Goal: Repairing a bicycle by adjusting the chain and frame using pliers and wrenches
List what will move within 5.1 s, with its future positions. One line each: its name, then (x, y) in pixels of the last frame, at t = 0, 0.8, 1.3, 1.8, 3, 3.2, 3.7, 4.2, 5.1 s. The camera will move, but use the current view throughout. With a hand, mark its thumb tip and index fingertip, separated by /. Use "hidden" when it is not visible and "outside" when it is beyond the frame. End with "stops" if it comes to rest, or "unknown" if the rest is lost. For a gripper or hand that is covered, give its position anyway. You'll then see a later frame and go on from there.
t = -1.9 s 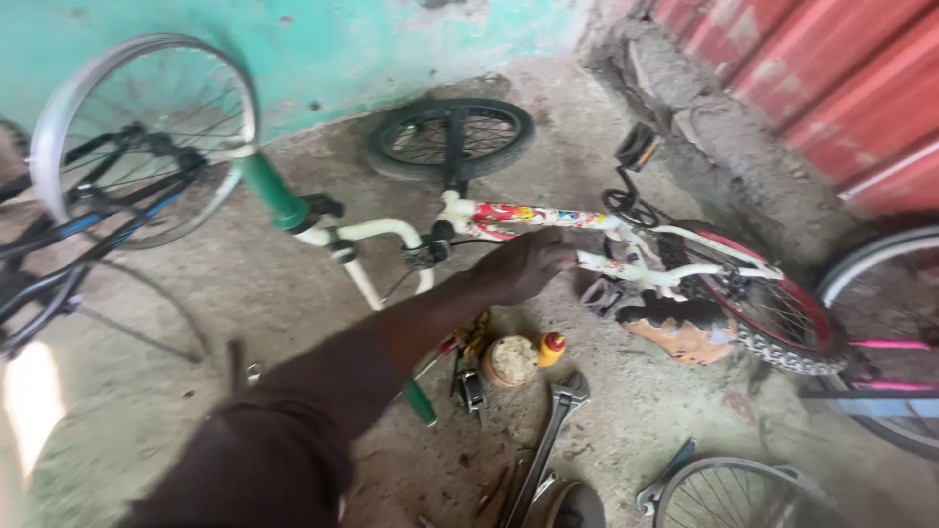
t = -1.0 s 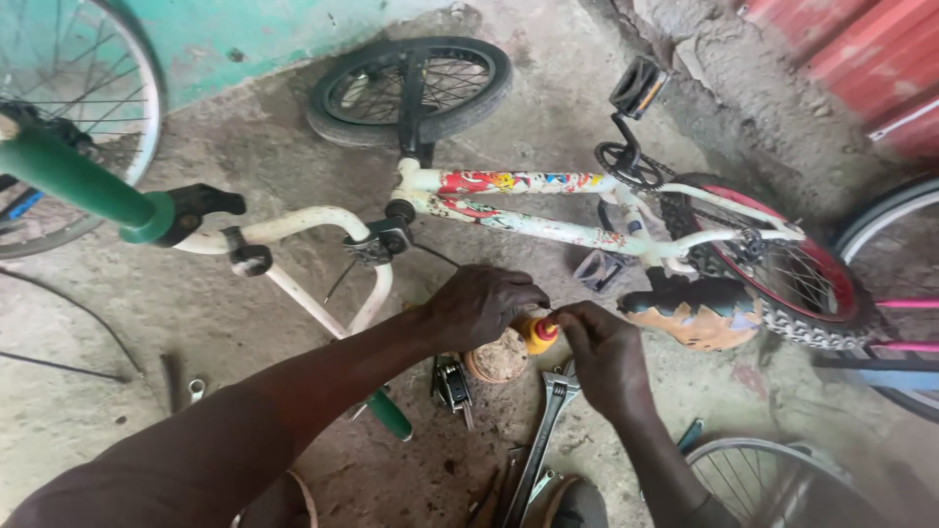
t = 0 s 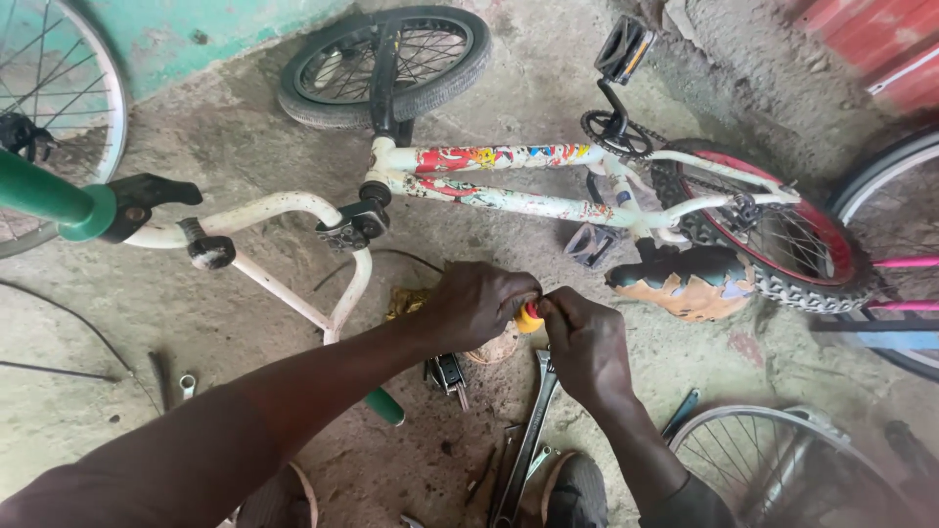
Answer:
thin steel brake wire: (540, 298) (497, 280) (475, 271) (478, 257) (458, 278) (443, 276) (489, 277) (552, 284) (453, 175)
long curved black cable housing: (393, 252) (419, 214) (360, 190) (345, 196) (308, 194) (308, 194) (294, 220) (282, 224) (301, 213)
left hand: (526, 302)/(525, 309) (338, 399)/(336, 396) (325, 279)/(337, 279) (311, 292)/(318, 289) (230, 338)/(235, 331) (380, 342)/(402, 305) (441, 272)/(450, 263) (429, 253)/(431, 248) (448, 195)/(443, 199)
right hand: (545, 307)/(539, 321) (571, 314)/(554, 300) (490, 295)/(477, 288) (499, 277)/(486, 273) (483, 305)/(469, 297) (465, 302)/(453, 291) (516, 289)/(514, 291) (644, 361)/(635, 350) (475, 163)/(475, 175)

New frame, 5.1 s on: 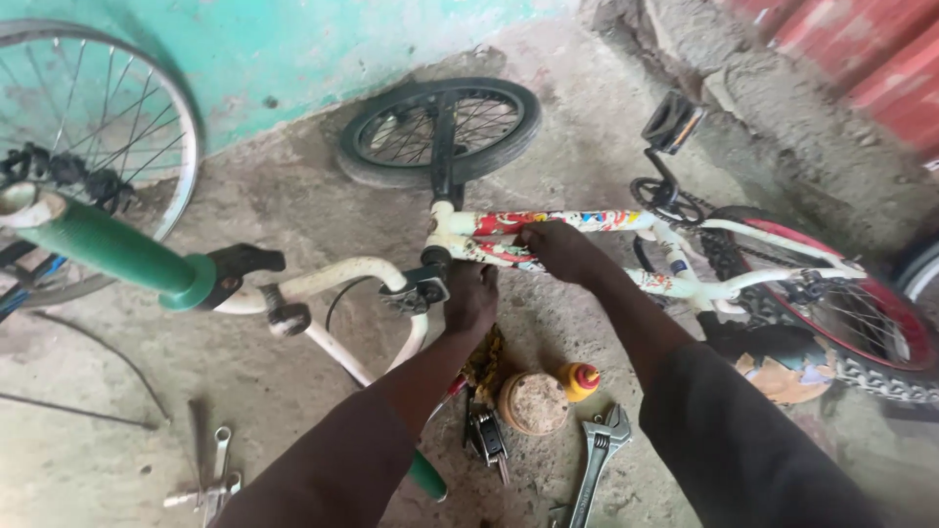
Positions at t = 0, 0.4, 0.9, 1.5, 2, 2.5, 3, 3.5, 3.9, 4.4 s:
thin steel brake wire: (499, 245) (501, 247) (509, 248) (504, 250) (513, 245) (508, 248) (521, 239) (528, 241) (524, 244) (520, 243)
long curved black cable housing: (352, 283) (368, 264) (379, 265) (372, 267) (380, 261) (375, 264) (388, 256) (396, 258) (383, 276) (383, 276)
left hand: (494, 264)/(487, 267) (472, 278)/(468, 270) (477, 260)/(471, 249) (471, 276)/(466, 268) (475, 266)/(470, 256) (473, 268)/(471, 260) (469, 254)/(465, 260) (486, 242)/(475, 256) (551, 369)/(547, 341) (434, 515)/(418, 468)
right hand: (523, 236)/(521, 246) (521, 244)/(517, 240) (526, 248)/(523, 242) (528, 250)/(521, 248) (525, 247)/(518, 246) (529, 248)/(523, 247) (531, 248)/(526, 247) (536, 241)/(533, 243) (543, 242)/(535, 237) (533, 241)/(536, 233)

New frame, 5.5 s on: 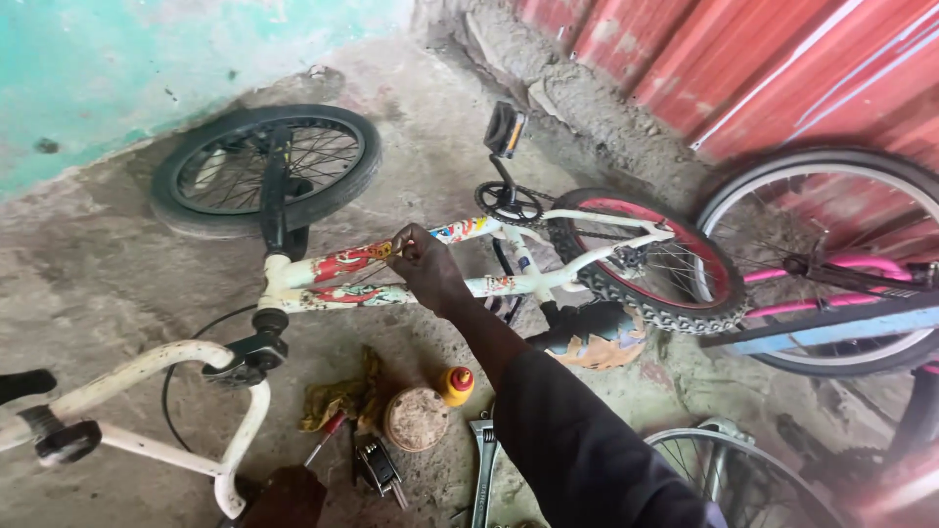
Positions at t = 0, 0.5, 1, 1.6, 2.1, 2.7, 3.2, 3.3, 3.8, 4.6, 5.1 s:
white child's bicycle with stickers: hidden hidden (414, 285) (399, 305) (399, 315) stops
thin steel brake wire: (370, 268) hidden hidden hidden (354, 308) hidden hidden hidden hidden hidden hidden
right hand: (385, 263)/(389, 253) (461, 300)/(457, 244) (648, 322)/(622, 326) (627, 330)/(621, 337) outside outside/(458, 506) (458, 512)/(465, 520) outside outside outside outside

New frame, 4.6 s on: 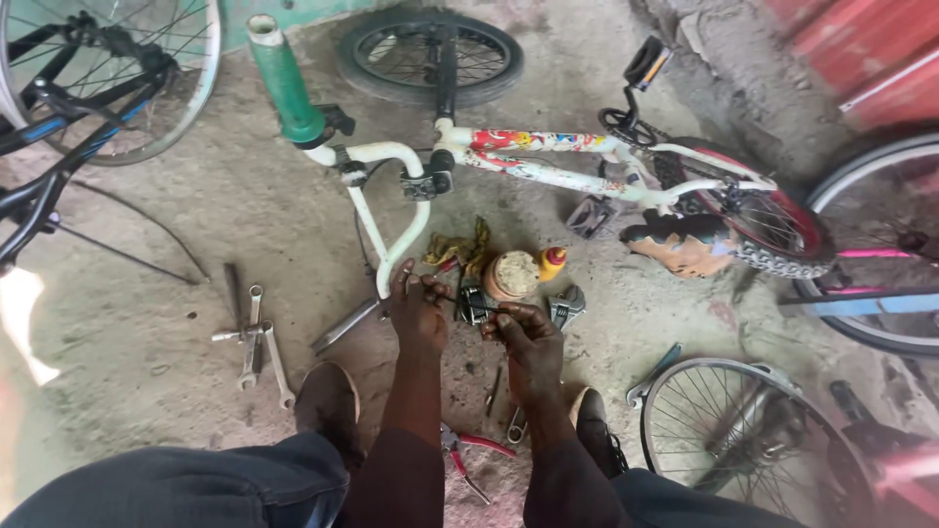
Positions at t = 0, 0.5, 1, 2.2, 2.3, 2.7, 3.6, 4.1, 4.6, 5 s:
thin steel brake wire: hidden hidden hidden hidden (552, 192) (579, 229) (681, 235) (706, 206) (700, 200) (706, 196)
short black cable housing: (472, 302) (474, 303) (513, 320) (457, 274) (463, 269) (498, 234) (464, 253) (470, 240) stops
left hand: (412, 278)/(410, 262) (428, 269)/(426, 252) (462, 292)/(463, 300) (473, 281)/(488, 286) (480, 278)/(485, 280) (501, 266)/(489, 239) (488, 273)/(476, 266) (495, 265)/(488, 257) stops
right hand: (502, 320)/(504, 311) (504, 310)/(507, 303) (571, 342)/(570, 353) (553, 201)/(552, 202) (563, 201)/(563, 204) (626, 275)/(623, 273) (745, 252)/(752, 268) (778, 199)/(789, 211) (730, 199)/(729, 191) (734, 196)/(734, 187)

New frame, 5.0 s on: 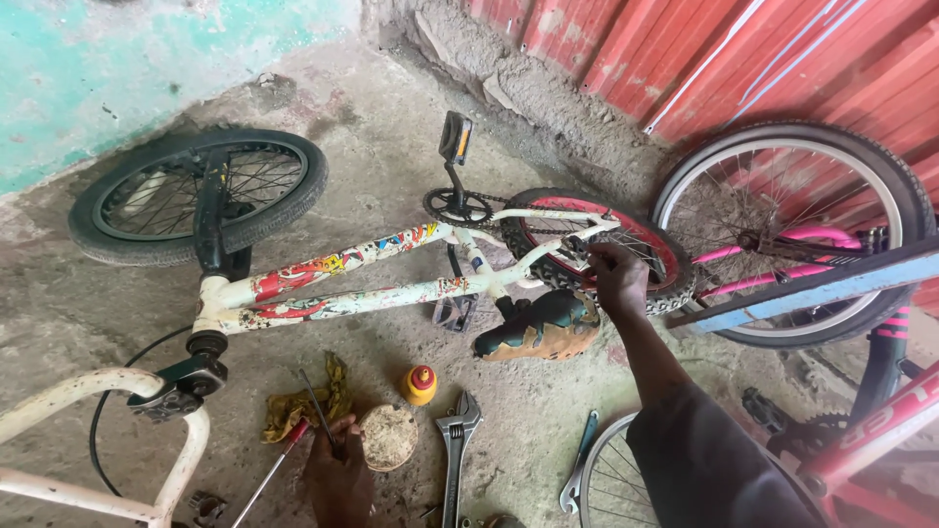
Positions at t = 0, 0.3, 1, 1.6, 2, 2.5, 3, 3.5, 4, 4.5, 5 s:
thin steel brake wire: (569, 263) (559, 259) (561, 269) (583, 269) (558, 263) (539, 275) (521, 311) (504, 344) (463, 365) stops
short black cable housing: (318, 411) (323, 409) (337, 400) (412, 304) (410, 305) (411, 307) (389, 394) (391, 405) (370, 402) stops
left hand: (355, 435)/(351, 424) (356, 433)/(354, 422) (361, 431)/(364, 421) (453, 306)/(450, 294) (453, 309)/(449, 297) (450, 310)/(445, 292) (396, 392)/(418, 373) (401, 422)/(412, 392) (356, 398)/(345, 379) (349, 393)/(340, 383) (346, 394)/(340, 386)
right hand: (592, 261)/(589, 252) (582, 259)/(574, 248) (586, 258)/(581, 255) (615, 253)/(610, 249) (579, 261)/(577, 250) (567, 270)/(554, 251) (609, 318)/(602, 315) (565, 383)/(554, 371) (463, 458)/(462, 449) (469, 444)/(470, 437) (467, 443)/(467, 438)

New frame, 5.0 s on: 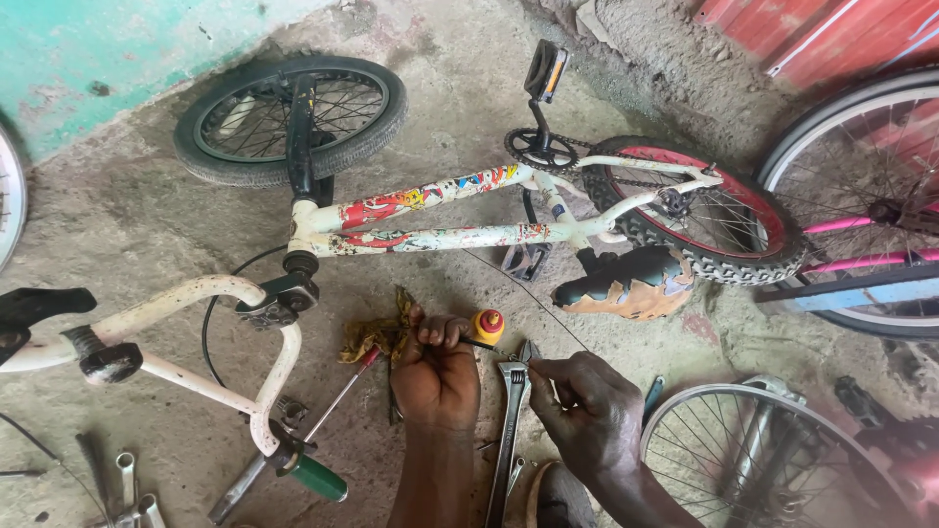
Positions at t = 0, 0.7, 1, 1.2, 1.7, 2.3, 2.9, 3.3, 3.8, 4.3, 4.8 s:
thin steel brake wire: (540, 304) (543, 300) (526, 303) (522, 296) (520, 289) (518, 289) (520, 285) (496, 333) (447, 327) (439, 336) (451, 344)
short black cable housing: (433, 334) (416, 329) (423, 316) (422, 306) (409, 302) (410, 299) (443, 301) (361, 380) (232, 396) (251, 363) (252, 364)
left hand: (416, 323)/(411, 314) (396, 317)/(413, 292) (429, 314)/(435, 277) (441, 312)/(430, 287) (428, 307)/(422, 283) (471, 316)/(478, 302) (496, 312)/(495, 337) (457, 345)/(474, 357) (432, 346)/(447, 338) (422, 373)/(439, 363) (404, 357)/(417, 356)
right hand: (535, 378)/(536, 373) (539, 367)/(541, 371) (538, 365)/(537, 366) (536, 354)/(534, 355) (528, 355)/(528, 360) (533, 344)/(534, 355) (536, 311)/(540, 309) (510, 336)/(514, 342) (464, 338)/(467, 346) (456, 339)/(460, 352) (470, 352)/(468, 364)

